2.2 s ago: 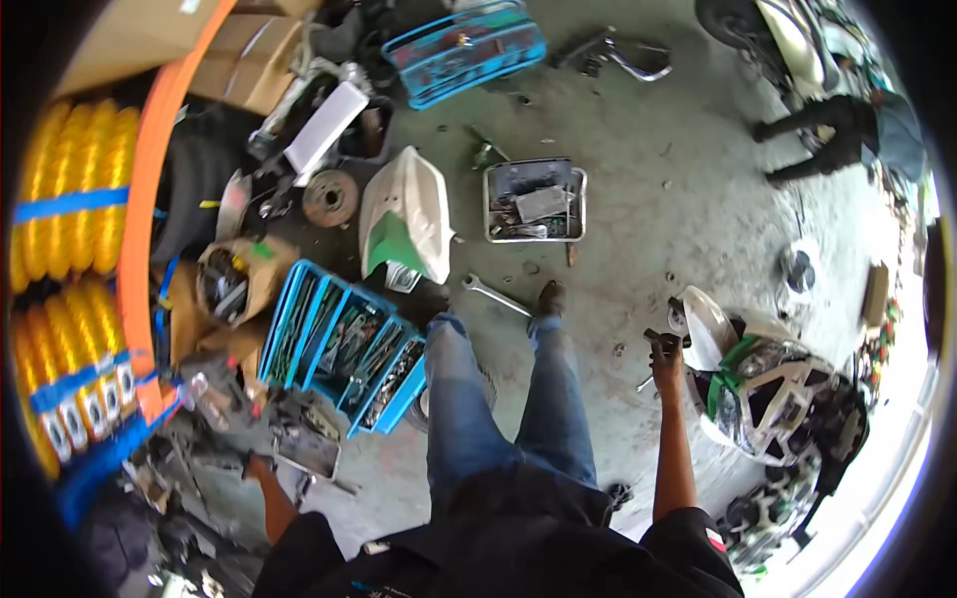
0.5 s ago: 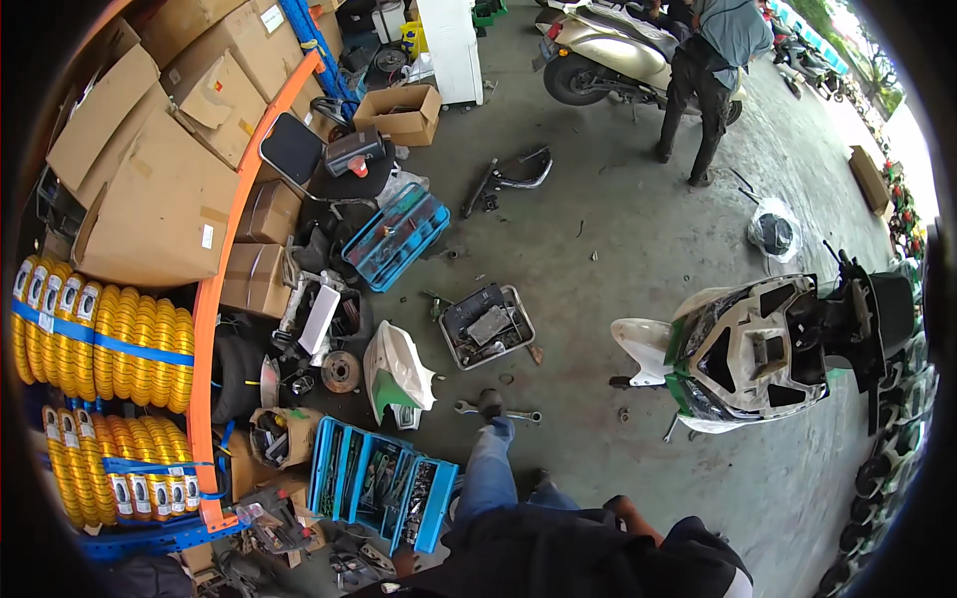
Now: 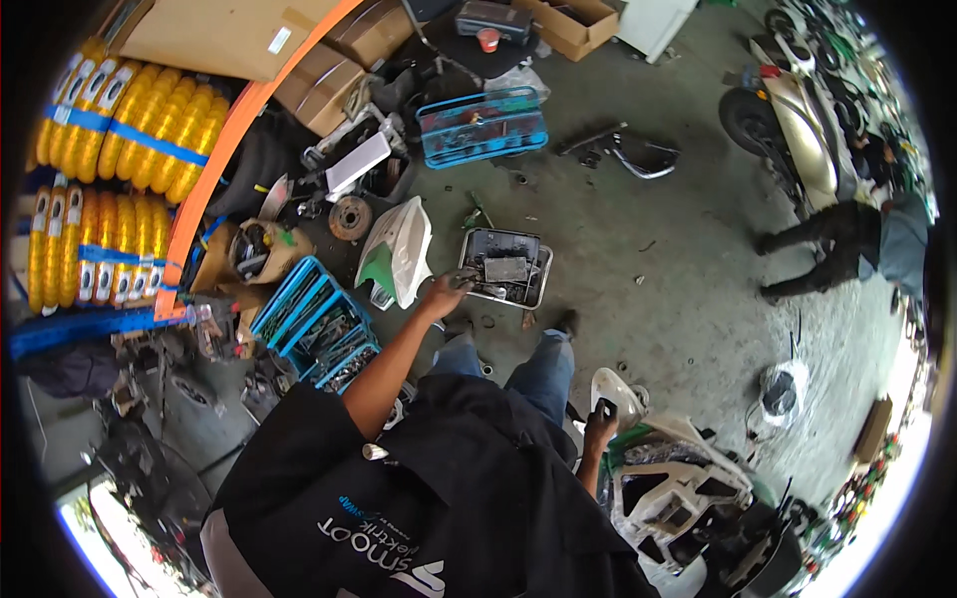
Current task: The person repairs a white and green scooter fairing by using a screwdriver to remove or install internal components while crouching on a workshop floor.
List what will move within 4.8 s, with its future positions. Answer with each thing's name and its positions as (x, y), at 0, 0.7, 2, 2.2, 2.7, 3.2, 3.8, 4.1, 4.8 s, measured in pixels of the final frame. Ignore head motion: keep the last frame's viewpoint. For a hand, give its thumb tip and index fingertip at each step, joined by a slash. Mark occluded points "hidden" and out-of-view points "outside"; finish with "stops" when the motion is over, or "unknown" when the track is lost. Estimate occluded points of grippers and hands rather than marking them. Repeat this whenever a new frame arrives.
white fairing with inset lamp and wires: (378, 236) (378, 236) (429, 240) (507, 215) (687, 243) (703, 337) (653, 348) (652, 343) (642, 339)
white and green fairing: (401, 254) (401, 254) (368, 266) (391, 261) (410, 282) stops
plastic-wrapped curved lamp: (643, 161) (643, 161) (643, 161) (643, 161) (643, 161) (643, 161) (670, 196) (685, 216) (665, 322)
left hand: (458, 287)/(456, 278) (460, 373)/(446, 374) (347, 319)/(355, 315) (355, 297)/(363, 294) (558, 230)/(555, 226) (645, 204)/(640, 193) (643, 178)/(643, 164) (674, 223)/(679, 214) (669, 325)/(662, 323)
right hand: (597, 399)/(597, 399) (678, 261)/(675, 262) (449, 275)/(448, 271) (518, 266)/(517, 262) (671, 295)/(664, 294) (684, 359)/(671, 365) (641, 355)/(633, 359) (632, 344)/(626, 350) (610, 327)/(616, 328)

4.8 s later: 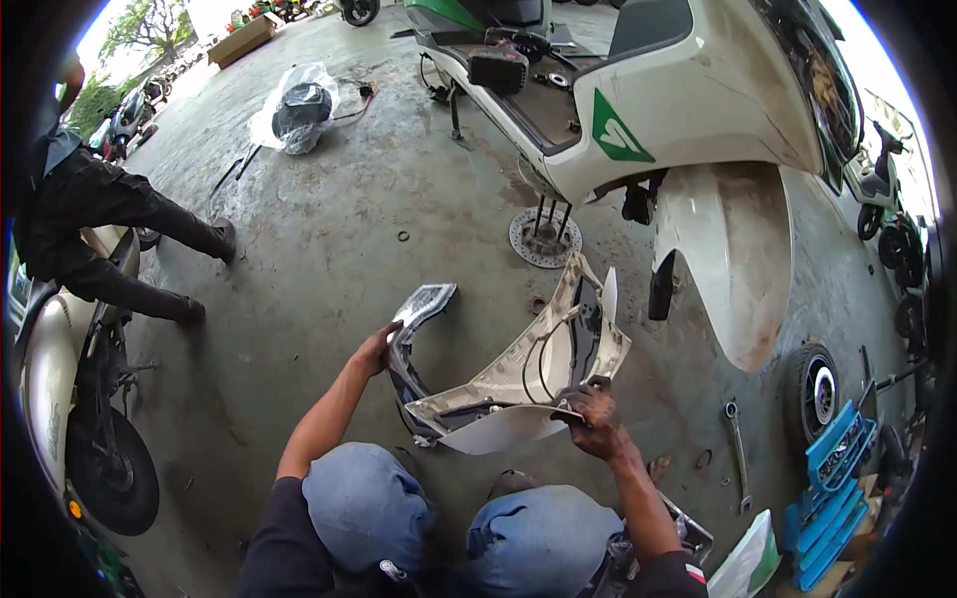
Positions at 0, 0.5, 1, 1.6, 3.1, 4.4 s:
white fairing with inset lamp and wires: (538, 366) (490, 373) (466, 356) (475, 347) (511, 370) (511, 370)
left hand: (401, 322)/(411, 333) (453, 355)/(452, 346) (433, 365)/(429, 348) (428, 336)/(426, 316) (200, 391)/(205, 377) outside
right hand: (564, 417)/(558, 409) (525, 428)/(504, 417) (567, 407)/(575, 400) (532, 502)/(538, 501) (632, 524)/(631, 519) (343, 156)/(335, 199)

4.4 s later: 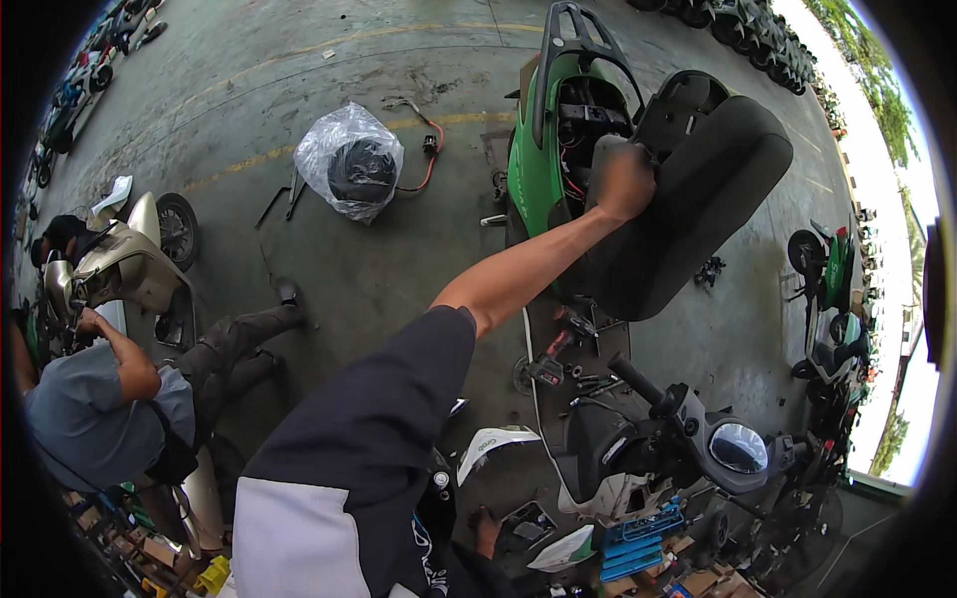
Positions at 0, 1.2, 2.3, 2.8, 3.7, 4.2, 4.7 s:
white fairing with inset lamp and wires: (493, 446) (493, 446) (470, 449) stops
long green-handled screwdriver: hidden (493, 561) (505, 486) stops
left hand: (648, 164)/(650, 160) (470, 480)/(471, 481) (455, 448)/(453, 443) (456, 447)/(467, 437) stops
right hand: (483, 505)/(478, 505) (497, 573)/(501, 566) (519, 484)/(528, 484) (508, 475)/(517, 476) (513, 478)/(520, 478) stops

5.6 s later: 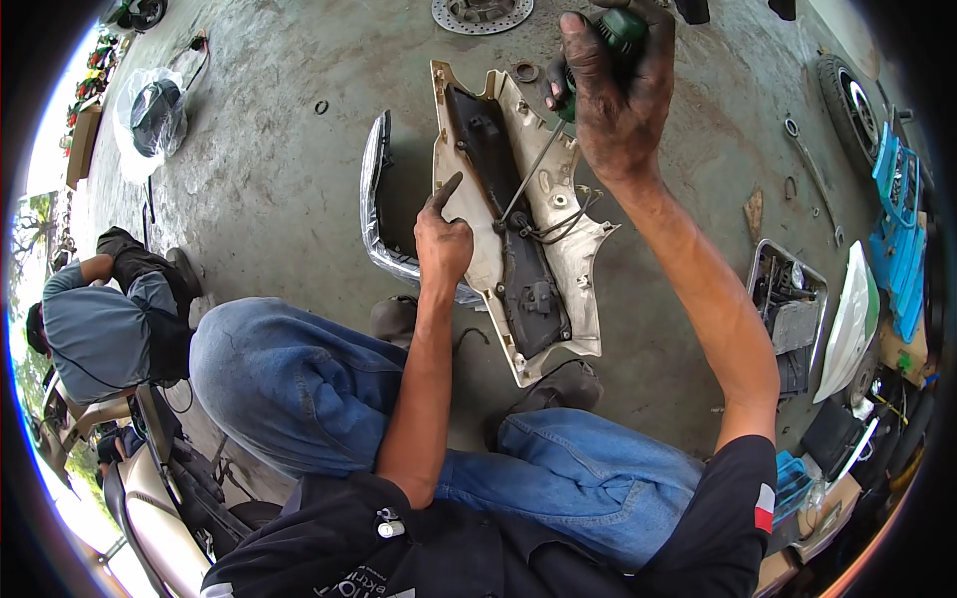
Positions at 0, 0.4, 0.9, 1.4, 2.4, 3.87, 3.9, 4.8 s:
long green-handled screwdriver: (571, 112) (568, 112) (537, 121) (533, 116) (598, 127) (621, 126) (625, 128) (510, 127)
left hand: (453, 232)/(457, 181) (452, 234)/(457, 185) (452, 231)/(455, 178) (457, 228)/(465, 175) (458, 222)/(463, 172) (478, 209)/(473, 167) (476, 209)/(471, 168) (520, 206)/(527, 187)
right hand: (570, 20)/(594, 3) (568, 22)/(596, 2) (529, 28)/(545, 15) (566, 98)/(562, 3) (621, 123)/(613, 37) (633, 132)/(613, 29) (632, 119)/(626, 27) (539, 145)/(512, 72)

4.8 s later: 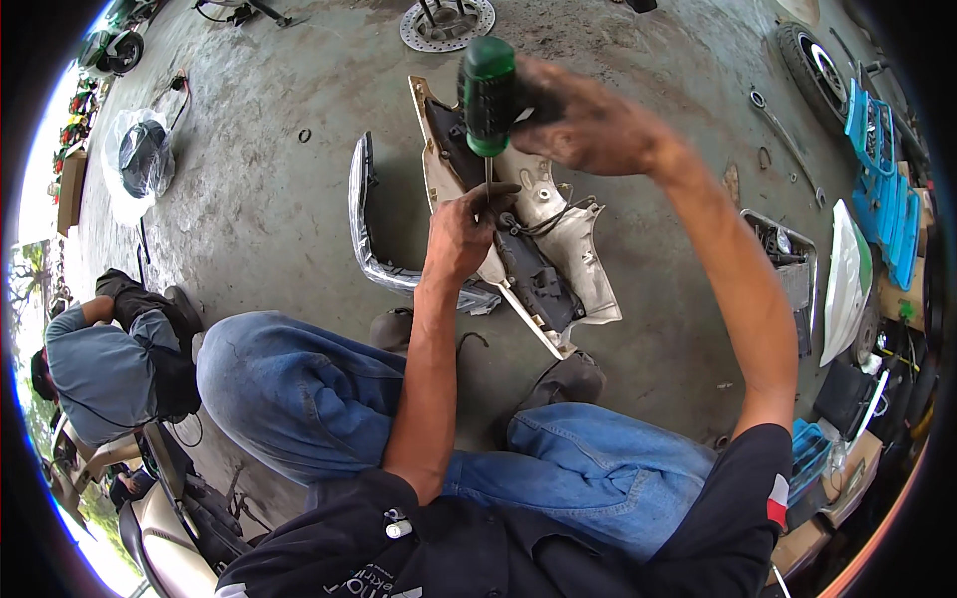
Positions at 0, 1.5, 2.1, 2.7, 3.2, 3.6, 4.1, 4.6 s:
white fairing with inset lamp and wires: (519, 232) (539, 210) (505, 203) (525, 213) (512, 231) stops
long green-handled screwdriver: (487, 135) (420, 175) (540, 176) (576, 72) (558, 48) (531, 45) (522, 47) (461, 73)
left hand: (505, 208)/(510, 190) (487, 215)/(495, 193) (500, 221)/(504, 194) (454, 220)/(428, 167) (455, 202)/(427, 170) (456, 195)/(428, 174) (454, 201)/(430, 173) (442, 203)/(426, 169)
right hand: (515, 146)/(483, 83) (591, 166)/(600, 154) (647, 56)/(463, 167) (634, 0)/(567, 2) outside outside outside outside

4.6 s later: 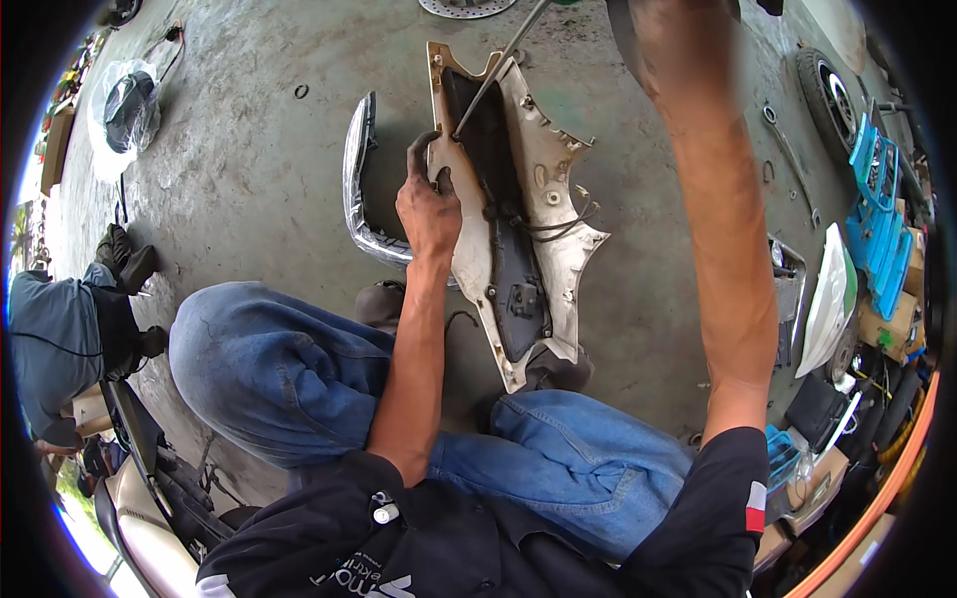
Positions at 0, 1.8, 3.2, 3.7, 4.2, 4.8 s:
white fairing with inset lamp and wires: (511, 217) (506, 218) (515, 223) (513, 223) (526, 216) (530, 208)
long green-handled screwdriver: (520, 36) (568, 56) hidden hidden hidden outside
left hand: (445, 174)/(432, 136) (435, 177)/(417, 134) (452, 177)/(437, 134) (450, 179)/(437, 132) (451, 176)/(441, 125) (466, 163)/(452, 118)

